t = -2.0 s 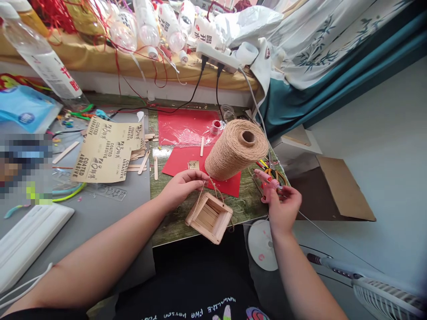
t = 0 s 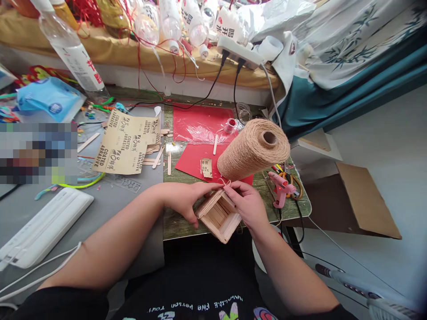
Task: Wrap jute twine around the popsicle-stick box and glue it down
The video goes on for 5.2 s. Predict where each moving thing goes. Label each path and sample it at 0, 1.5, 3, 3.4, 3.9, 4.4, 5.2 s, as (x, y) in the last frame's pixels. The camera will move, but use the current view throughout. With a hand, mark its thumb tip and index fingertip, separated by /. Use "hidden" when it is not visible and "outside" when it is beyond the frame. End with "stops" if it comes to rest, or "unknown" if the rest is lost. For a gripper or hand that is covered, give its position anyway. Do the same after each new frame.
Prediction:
popsicle-stick box: (220, 215) (221, 215) (222, 216) (225, 215) (217, 216) (221, 225) (213, 236)
strand of jute twine: (225, 183) (222, 182) (226, 182) (229, 180) (235, 187) (233, 201) (246, 216)
left hand: (196, 227)/(224, 186) (197, 220)/(223, 192) (228, 199)/(226, 198) (232, 237)/(226, 190) (214, 235)/(221, 191) (203, 242)/(224, 203) (191, 260)/(210, 204)
right hand: (226, 188)/(225, 190) (224, 185)/(224, 189) (226, 184)/(226, 187) (228, 183)/(226, 187) (243, 199)/(237, 187) (237, 203)/(230, 204) (257, 221)/(251, 221)

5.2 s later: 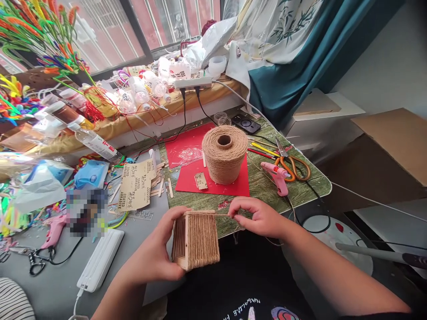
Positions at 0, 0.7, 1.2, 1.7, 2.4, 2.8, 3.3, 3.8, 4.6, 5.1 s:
popsicle-stick box: (196, 240) (177, 226) (183, 232) (191, 241) (194, 246) (196, 249) (198, 253) (204, 240) (198, 233) (199, 234)
strand of jute twine: (223, 215) (226, 213) (220, 210) (202, 212) (211, 218) (213, 218) (214, 219) (212, 210) (215, 204) (213, 205)
left hand: (183, 264)/(186, 213) (170, 250)/(165, 203) (173, 256)/(172, 206) (172, 261)/(191, 216) (181, 265)/(190, 220) (186, 271)/(185, 223) (189, 280)/(183, 224) (195, 273)/(186, 214) (198, 262)/(184, 208) (196, 262)/(189, 206)
right hand: (235, 217)/(229, 219) (244, 220)/(241, 215) (227, 224)/(234, 220) (208, 224)/(203, 208) (215, 221)/(217, 230) (218, 219)/(220, 228) (218, 222)/(212, 215) (217, 212)/(211, 207) (222, 207)/(225, 210) (219, 209)/(217, 217)

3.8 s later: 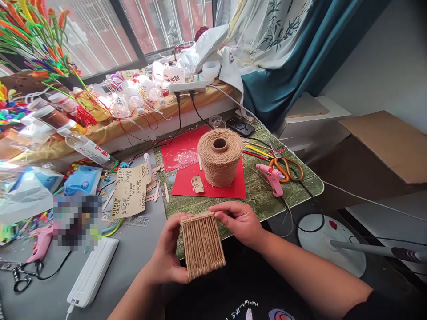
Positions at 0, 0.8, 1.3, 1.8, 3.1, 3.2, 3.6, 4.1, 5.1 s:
popsicle-stick box: (202, 245) (196, 239) (197, 239) (196, 222) (207, 231) (208, 231) (208, 230) (217, 228) (221, 236)
strand of jute twine: (209, 214) (212, 209) (210, 209) (214, 201) (205, 211) (206, 211) (207, 209) (218, 205) (218, 213)
left hand: (193, 281)/(183, 219) (196, 269)/(181, 213) (195, 269)/(186, 211) (190, 245)/(187, 202) (191, 216)/(195, 213) (191, 216)/(196, 213) (191, 215)/(194, 215) (221, 244)/(222, 205) (220, 257)/(211, 215)
right hand: (214, 216)/(208, 211) (219, 211)/(222, 214) (216, 213)/(214, 221) (220, 205)/(218, 214) (215, 209)/(209, 208) (216, 209)/(209, 207) (218, 208)/(214, 207) (221, 205)/(217, 207) (225, 213)/(223, 216)

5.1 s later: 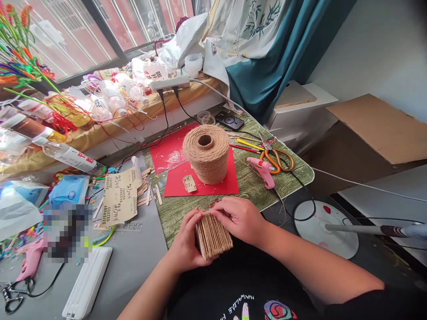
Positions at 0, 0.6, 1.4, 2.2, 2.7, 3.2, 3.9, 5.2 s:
strand of jute twine: (208, 212) (209, 212) (210, 210) (211, 211) (205, 211) (211, 207) (219, 203) (211, 202)
left hand: (215, 255)/(201, 215) (212, 258)/(201, 214) (213, 250)/(206, 211) (215, 254)/(203, 213) (213, 253)/(198, 213) (210, 250)/(198, 215) (211, 249)/(198, 212) (210, 207)/(208, 209)
right hand: (214, 212)/(213, 215) (215, 213)/(214, 217) (215, 212)/(214, 214) (215, 215)/(218, 218) (211, 213)/(214, 219) (219, 208)/(217, 213) (225, 206)/(225, 211) (214, 201)/(211, 203)

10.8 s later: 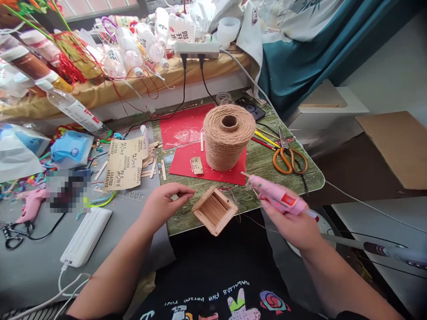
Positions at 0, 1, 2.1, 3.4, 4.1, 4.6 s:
pink hot glue gun: (279, 196) (244, 203) (239, 203) (243, 201) (226, 226) (222, 226)
left hand: (191, 195)/(192, 194) (207, 194)/(209, 192) (208, 191)/(207, 194) (208, 191)/(208, 192) (201, 203)/(202, 203) (201, 203)/(201, 204)
right hand: (265, 201)/(261, 186) (240, 209)/(246, 214) (242, 210)/(249, 213) (243, 207)/(246, 211) (232, 231)/(228, 232) (229, 231)/(229, 232)

